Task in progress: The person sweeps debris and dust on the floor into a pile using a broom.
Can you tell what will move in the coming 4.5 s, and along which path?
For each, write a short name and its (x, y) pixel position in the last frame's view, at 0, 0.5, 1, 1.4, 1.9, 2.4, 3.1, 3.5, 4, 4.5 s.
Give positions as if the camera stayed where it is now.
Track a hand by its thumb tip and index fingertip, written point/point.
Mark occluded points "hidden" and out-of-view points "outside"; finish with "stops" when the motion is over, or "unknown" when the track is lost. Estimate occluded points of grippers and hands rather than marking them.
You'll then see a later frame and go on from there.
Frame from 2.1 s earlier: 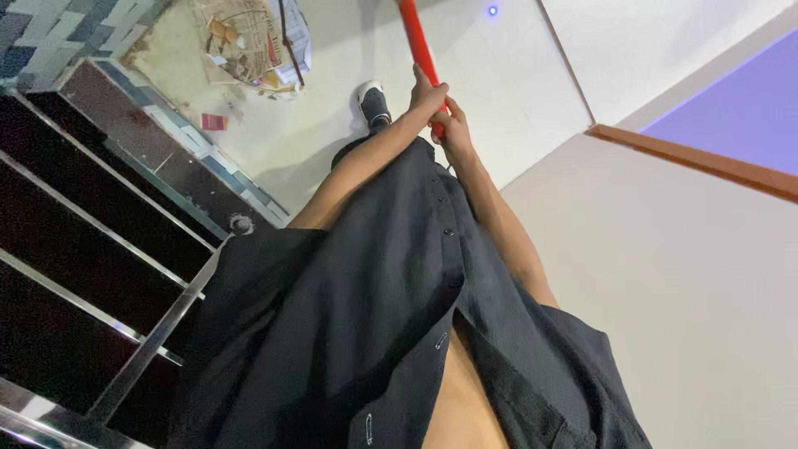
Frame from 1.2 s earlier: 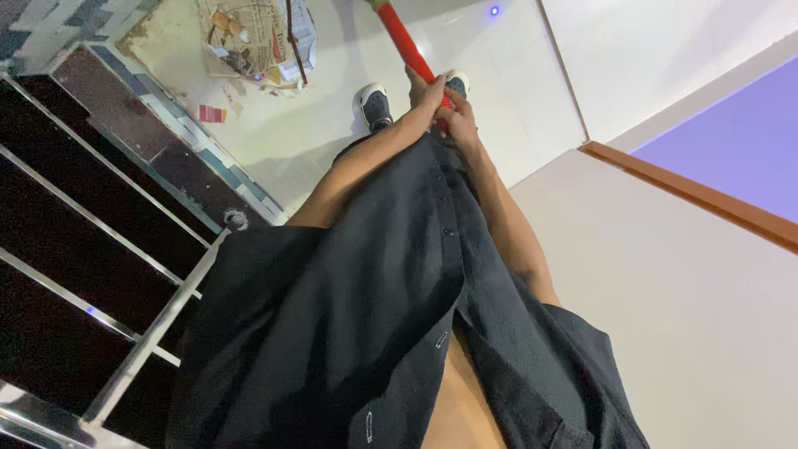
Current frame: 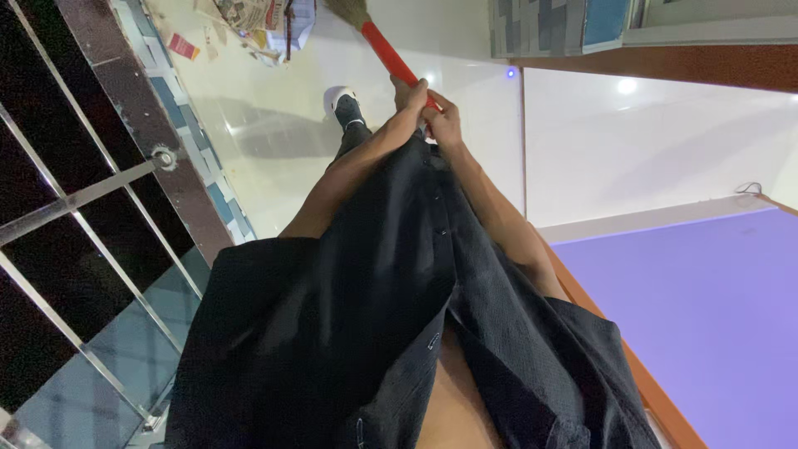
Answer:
red-handled grass broom: (378, 41) (446, 27) (395, 60) (363, 39) (448, 22) (367, 31) (422, 32) (358, 49) (403, 14) outside
left hand: (422, 79)/(414, 87) (461, 78)/(430, 53) (435, 85)/(416, 79) (416, 76)/(391, 67) (452, 69)/(435, 59) (415, 58)/(408, 58) (433, 76)/(419, 65) (405, 76)/(385, 78) (430, 57)/(418, 44) (383, 41)/(370, 28)
right hand: (425, 110)/(421, 91) (446, 119)/(452, 96) (418, 122)/(415, 114) (419, 118)/(408, 94) (431, 107)/(437, 84) (413, 99)/(406, 87) (418, 112)/(427, 91) (404, 113)/(399, 93) (410, 102)/(420, 76) (358, 64)/(369, 51)

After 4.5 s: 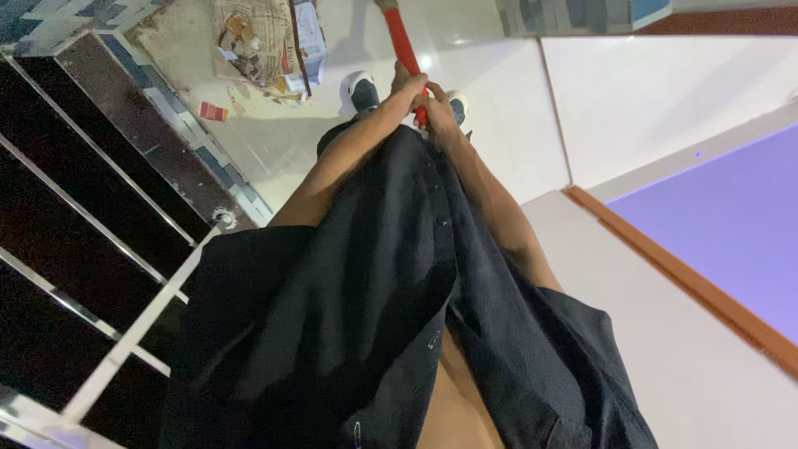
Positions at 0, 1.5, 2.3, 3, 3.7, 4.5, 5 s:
red-handled grass broom: (398, 31) (434, 140) (421, 159) (425, 151) (403, 43) outside outside
left hand: (433, 71)/(415, 61) (434, 182)/(421, 147) (424, 199)/(411, 166) (410, 178)/(416, 165) (394, 94)/(398, 75) (436, 52)/(421, 26) (464, 47)/(447, 28)
right hand: (416, 101)/(419, 83) (414, 213)/(429, 192) (402, 227)/(415, 208) (376, 184)/(388, 175) (353, 107)/(370, 94) (407, 74)/(425, 54) (449, 82)/(458, 59)

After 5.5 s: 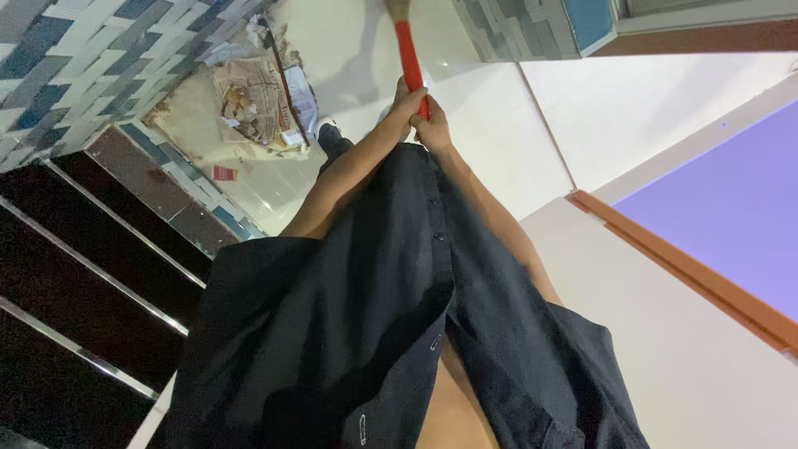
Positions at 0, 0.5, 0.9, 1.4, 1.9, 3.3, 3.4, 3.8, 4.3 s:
red-handled grass broom: (405, 40) (367, 70) (334, 104) (308, 159) (358, 129) (374, 80) (369, 84) (429, 68) (473, 89)
left hand: (429, 81)/(417, 65) (400, 102)/(387, 94) (371, 125)/(363, 124) (357, 164)/(360, 168) (398, 153)/(381, 141) (418, 89)/(402, 87) (417, 94)/(397, 94) (467, 100)/(451, 96) (498, 115)/(483, 103)
right hand: (412, 116)/(415, 94) (399, 134)/(396, 116) (370, 156)/(367, 143) (366, 197)/(359, 186) (396, 193)/(389, 171) (424, 127)/(418, 103) (429, 129)/(419, 113) (471, 139)/(465, 113) (478, 149)/(481, 130)

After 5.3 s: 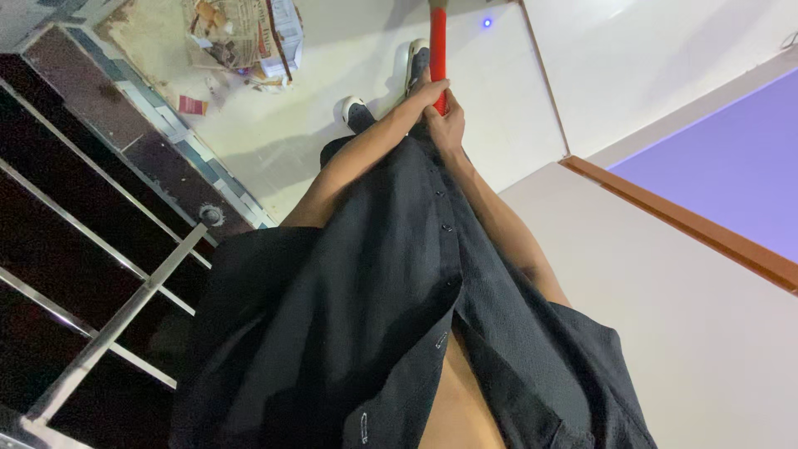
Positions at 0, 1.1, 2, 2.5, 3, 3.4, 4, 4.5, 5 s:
red-handled grass broom: (438, 31) (247, 117) (302, 104) (259, 91) (353, 27) outside (293, 41) outside (304, 12)
left hand: (451, 69)/(436, 42) (306, 115)/(282, 125) (334, 127)/(339, 122) (318, 87)/(289, 102) (391, 52)/(371, 39) (410, 15)/(387, 4) (350, 32)/(322, 49) (399, 26)/(360, 17) (351, 29)/(339, 18)
right hand: (430, 108)/(438, 89) (334, 140)/(319, 124) (351, 139)/(353, 139) (343, 121)/(332, 101) (389, 96)/(389, 69) (409, 68)/(408, 45) (379, 64)/(361, 42) (404, 75)/(394, 63) (361, 79)/(350, 67)

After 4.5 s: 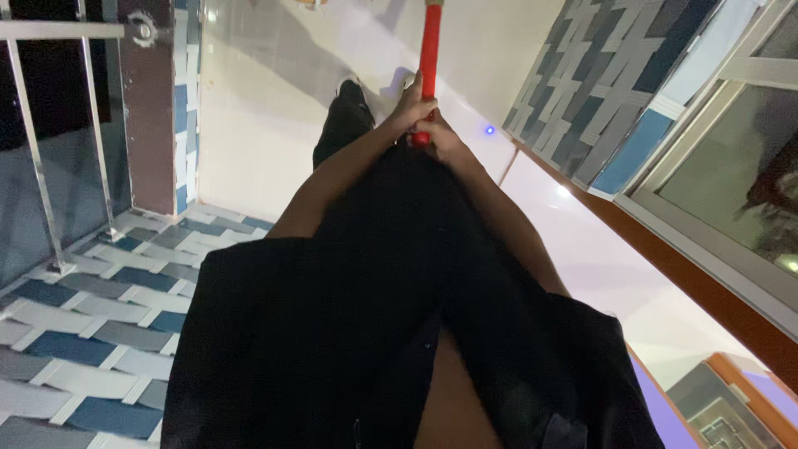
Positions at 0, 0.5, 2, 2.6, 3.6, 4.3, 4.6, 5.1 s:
red-handled grass broom: (431, 29) (391, 9) (373, 5) (412, 39) (445, 56) (436, 92) (356, 126) (267, 88)
left hand: (440, 92)/(423, 56) (410, 60)/(409, 42) (396, 46)/(397, 30) (439, 80)/(426, 64) (475, 100)/(465, 87) (429, 133)/(430, 118) (371, 153)/(371, 145) (306, 127)/(280, 97)
right hand: (413, 125)/(414, 108) (383, 94)/(384, 77) (382, 84)/(384, 73) (432, 118)/(435, 89) (453, 135)/(455, 104) (401, 157)/(414, 142) (346, 172)/(348, 160) (300, 166)/(304, 136)

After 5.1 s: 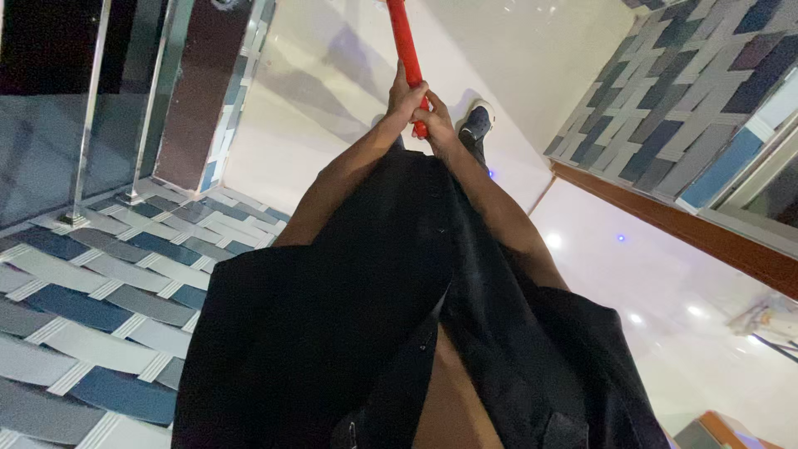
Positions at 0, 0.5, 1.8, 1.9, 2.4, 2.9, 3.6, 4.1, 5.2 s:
red-handled grass broom: (401, 27) (454, 38) (421, 79) (421, 102) (443, 62) outside (412, 59) (379, 16) (429, 64)
left hand: (426, 78)/(405, 43) (460, 88)/(457, 74) (475, 86)/(449, 85) (469, 95)/(445, 103) (486, 60)/(465, 62) (497, 26)/(456, 12) (462, 61)/(441, 64) (420, 34)/(400, 30) (421, 114)/(420, 90)
right hand: (415, 115)/(417, 88) (434, 111)/(439, 99) (490, 116)/(474, 107) (483, 124)/(468, 122) (485, 95)/(478, 95) (491, 67)/(491, 33) (470, 92)/(456, 83) (420, 63)/(418, 55) (395, 126)/(412, 117)

